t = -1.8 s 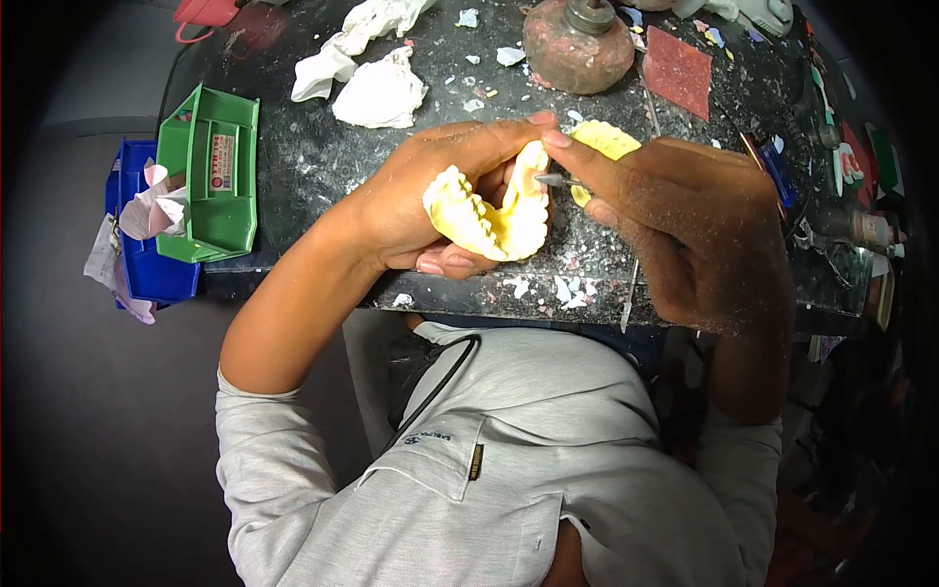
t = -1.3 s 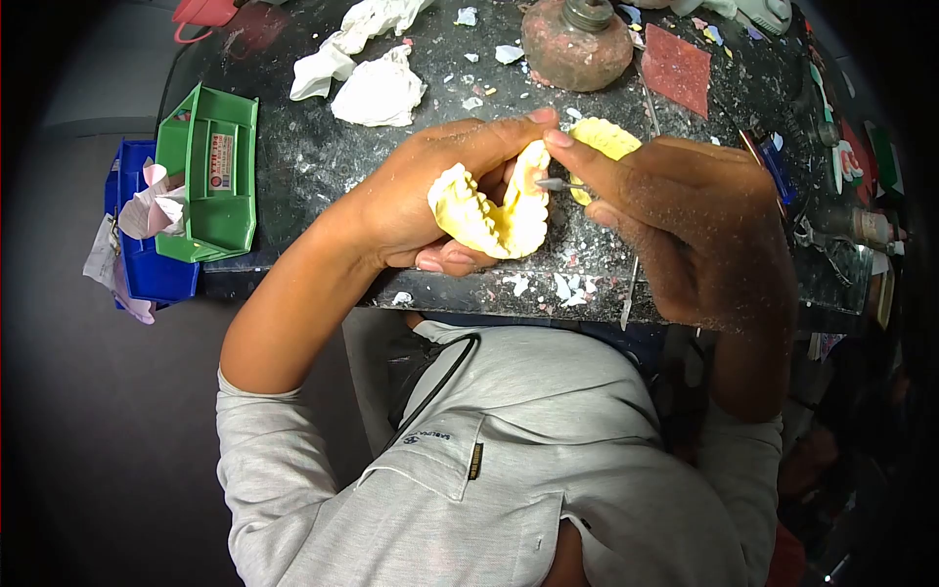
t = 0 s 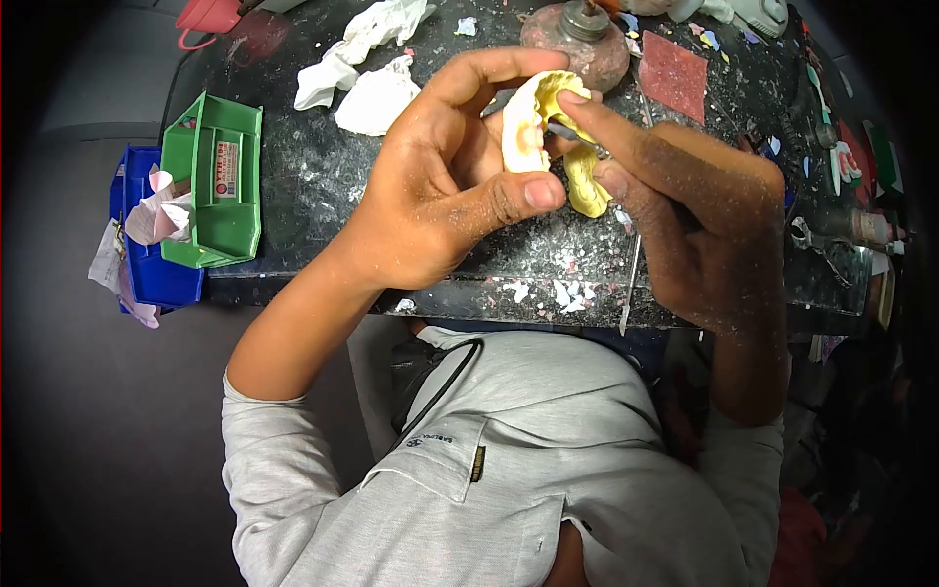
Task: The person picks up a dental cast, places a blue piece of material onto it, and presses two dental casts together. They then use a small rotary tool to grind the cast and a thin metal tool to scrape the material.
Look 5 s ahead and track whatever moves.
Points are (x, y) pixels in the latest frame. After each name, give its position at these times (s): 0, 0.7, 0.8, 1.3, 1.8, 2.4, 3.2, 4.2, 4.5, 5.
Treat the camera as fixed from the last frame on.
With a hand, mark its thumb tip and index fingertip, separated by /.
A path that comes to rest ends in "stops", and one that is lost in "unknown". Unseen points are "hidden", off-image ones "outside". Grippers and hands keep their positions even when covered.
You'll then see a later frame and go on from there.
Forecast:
yellow horseshoe-shaped lower dental cast: (534, 112) (532, 117) (533, 117) (534, 119) (536, 119) (516, 75) (408, 34) (523, 177) (484, 166) (409, 134)
yellow upper dental cast: (585, 179) (585, 179) (585, 179) (585, 179) (585, 179) (585, 179) (585, 179) (585, 179) (585, 179) (614, 189)
small blue piece of articulating paper: hidden hidden hidden hidden hidden (513, 179) (493, 180) (509, 240) (458, 255) (380, 225)
dark rotary grinding handpiece: (565, 134) (562, 140) (562, 140) (563, 142) (563, 144) (729, 128) (729, 181) hidden hidden hidden
left hand: (571, 193)/(562, 56) (574, 204)/(564, 59) (572, 207)/(566, 61) (575, 207)/(568, 65) (579, 207)/(568, 67) (535, 137)/(514, 32) (413, 66)/(394, 8) (582, 268)/(506, 131) (559, 278)/(455, 112) (504, 235)/(364, 92)
right hand: (621, 162)/(573, 107) (613, 168)/(561, 119) (613, 168)/(566, 116) (612, 169)/(564, 121) (611, 172)/(563, 125) (700, 112)/(707, 90) (524, 173)/(526, 156) (645, 155)/(635, 115) (643, 158)/(662, 124) (593, 170)/(623, 141)

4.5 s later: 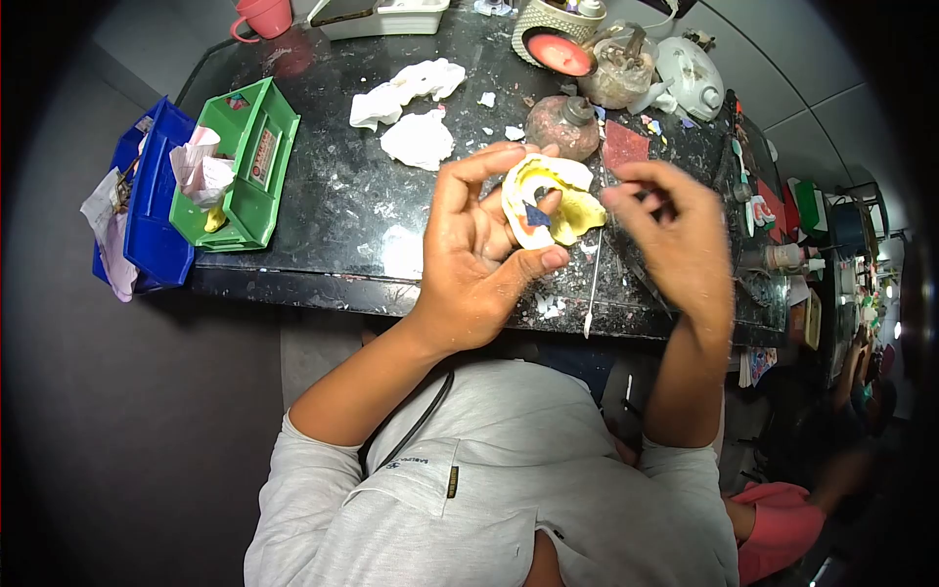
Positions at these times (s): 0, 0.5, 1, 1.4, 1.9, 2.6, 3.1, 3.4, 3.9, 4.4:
yellow horseshoe-shaped lower dental cast: (533, 183) (500, 153) (524, 181) (529, 199) (526, 214) (527, 214) (536, 224) (532, 214) (529, 206) (528, 199)
yellow upper dental cast: (577, 214) (591, 215) (664, 214) (581, 205) (560, 212) (557, 213) (567, 221) (565, 209) (562, 202) (563, 195)
small blue piece of articulating paper: (537, 216) (505, 187) (527, 220) (542, 233) hidden hidden hidden hidden hidden hidden
left hand: (569, 256)/(519, 150) (542, 223)/(476, 120) (554, 261)/(511, 147) (560, 268)/(530, 158) (552, 259)/(521, 150) (554, 260)/(525, 156) (567, 275)/(531, 171) (558, 272)/(538, 178) (541, 252)/(539, 160) (547, 255)/(527, 137)
right hand: (606, 202)/(619, 182) (574, 208)/(592, 193) (705, 212)/(637, 151) (567, 271)/(571, 149) (547, 266)/(548, 158) (539, 270)/(545, 164) (552, 289)/(559, 168) (551, 260)/(564, 153) (543, 261)/(567, 141) (545, 246)/(571, 139)

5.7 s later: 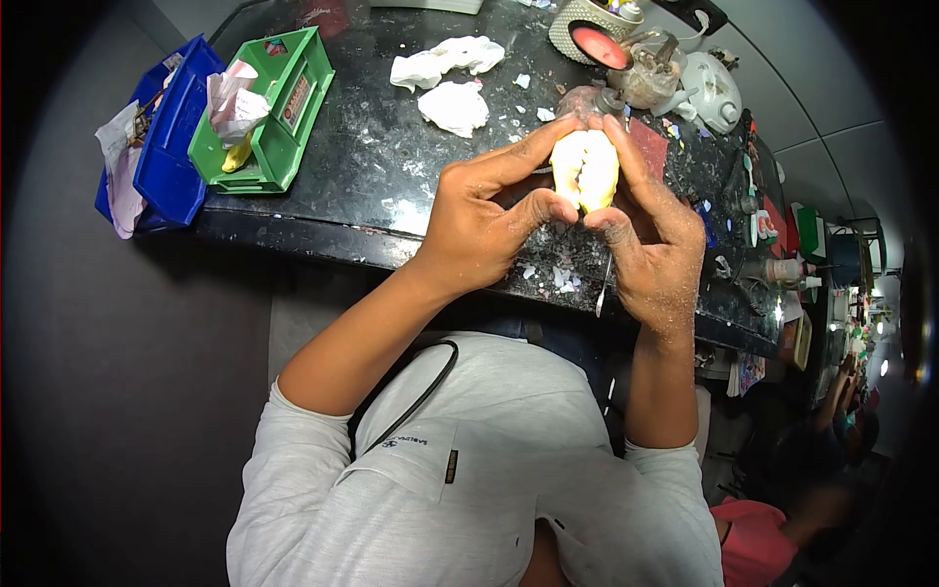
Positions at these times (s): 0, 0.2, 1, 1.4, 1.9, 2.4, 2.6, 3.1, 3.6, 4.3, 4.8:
left hand: (576, 209)/(562, 124) (578, 209)/(571, 127) (577, 205)/(566, 124) (574, 200)/(569, 125) (576, 196)/(569, 125) (572, 194)/(563, 128) (572, 190)/(565, 124) (571, 192)/(563, 126) (577, 194)/(567, 129) stops

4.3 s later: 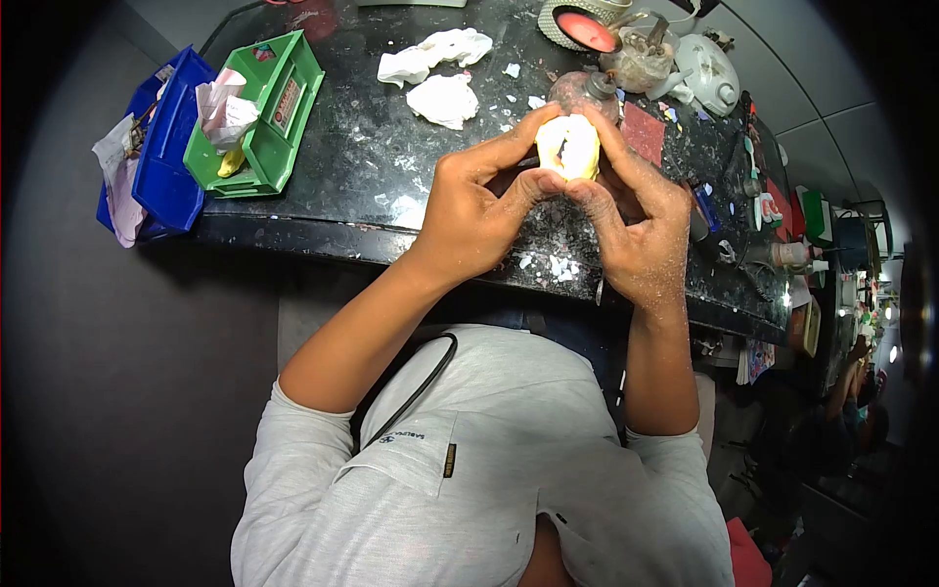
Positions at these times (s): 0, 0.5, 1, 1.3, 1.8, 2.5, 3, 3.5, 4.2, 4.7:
yellow horseshoe-shaped lower dental cast: (550, 144) (555, 144) (555, 148) (552, 149) (554, 142) (562, 146) (578, 168) (577, 162) (575, 156) (572, 155)
yellow upper dental cast: (581, 148) (585, 149) (586, 153) (584, 153) (585, 147) (591, 151) (610, 174) (608, 168) (608, 162) (603, 160)
left hand: (565, 178)/(552, 112) (567, 184)/(557, 115) (567, 189)/(558, 109) (565, 189)/(556, 112) (569, 180)/(555, 110) (577, 186)/(560, 104) (583, 218)/(577, 119) (584, 205)/(579, 121) (587, 199)/(573, 119) (584, 197)/(569, 120)
right hand: (564, 184)/(587, 116) (567, 186)/(592, 114) (566, 193)/(593, 114) (564, 194)/(593, 114) (563, 187)/(593, 110) (574, 188)/(599, 114) (585, 220)/(614, 133) (588, 209)/(617, 130) (589, 202)/(610, 126) (585, 198)/(606, 126)

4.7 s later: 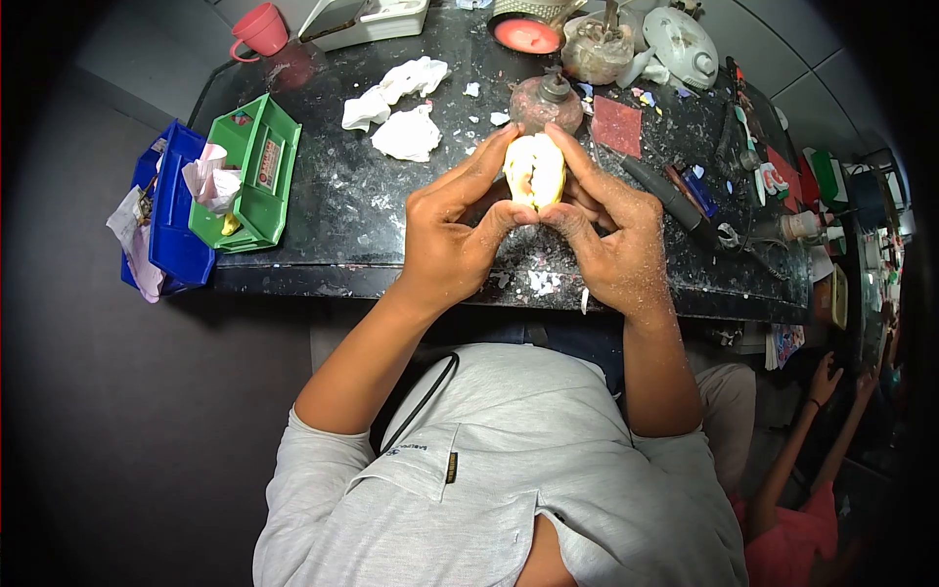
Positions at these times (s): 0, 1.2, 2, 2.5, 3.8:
yellow horseshoe-shaped lower dental cast: (519, 170) (498, 153) (505, 166) (501, 171) (499, 172)
dark rotary grinding handpiece: (668, 195) (648, 177) (543, 181) (527, 178) (522, 181)
left hand: (537, 211)/(513, 135) (429, 143)/(486, 112) (472, 172)/(512, 134) (474, 177)/(516, 139) (476, 176)/(514, 143)
right hand: (539, 212)/(549, 133) (640, 180)/(649, 153) (568, 207)/(538, 153) (560, 206)/(528, 159) (554, 209)/(524, 157)

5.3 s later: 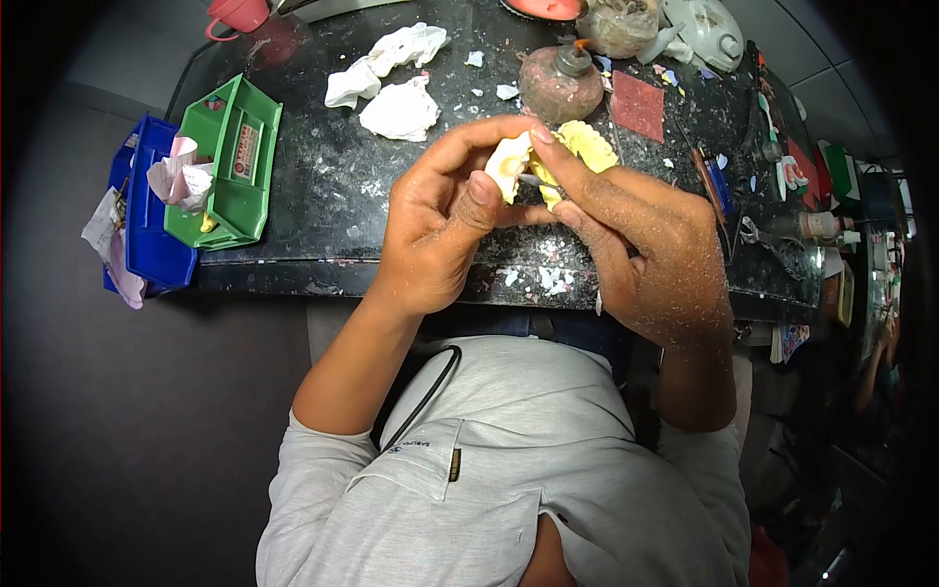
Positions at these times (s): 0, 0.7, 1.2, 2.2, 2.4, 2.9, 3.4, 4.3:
yellow horseshoe-shaped lower dental cast: hidden (513, 161) (513, 162) (513, 162) (513, 163) (513, 162) (511, 157) (481, 156)
dark rotary grinding handpiece: (540, 183) (546, 174) (547, 174) (544, 180) (544, 181) (544, 182) (673, 148) (683, 177)
right hand: (576, 210)/(543, 148) (578, 202)/(545, 143) (578, 204)/(548, 143) (568, 212)/(537, 138) (569, 205)/(541, 143) (573, 210)/(545, 144) (650, 139)/(660, 118) (673, 250)/(685, 246)

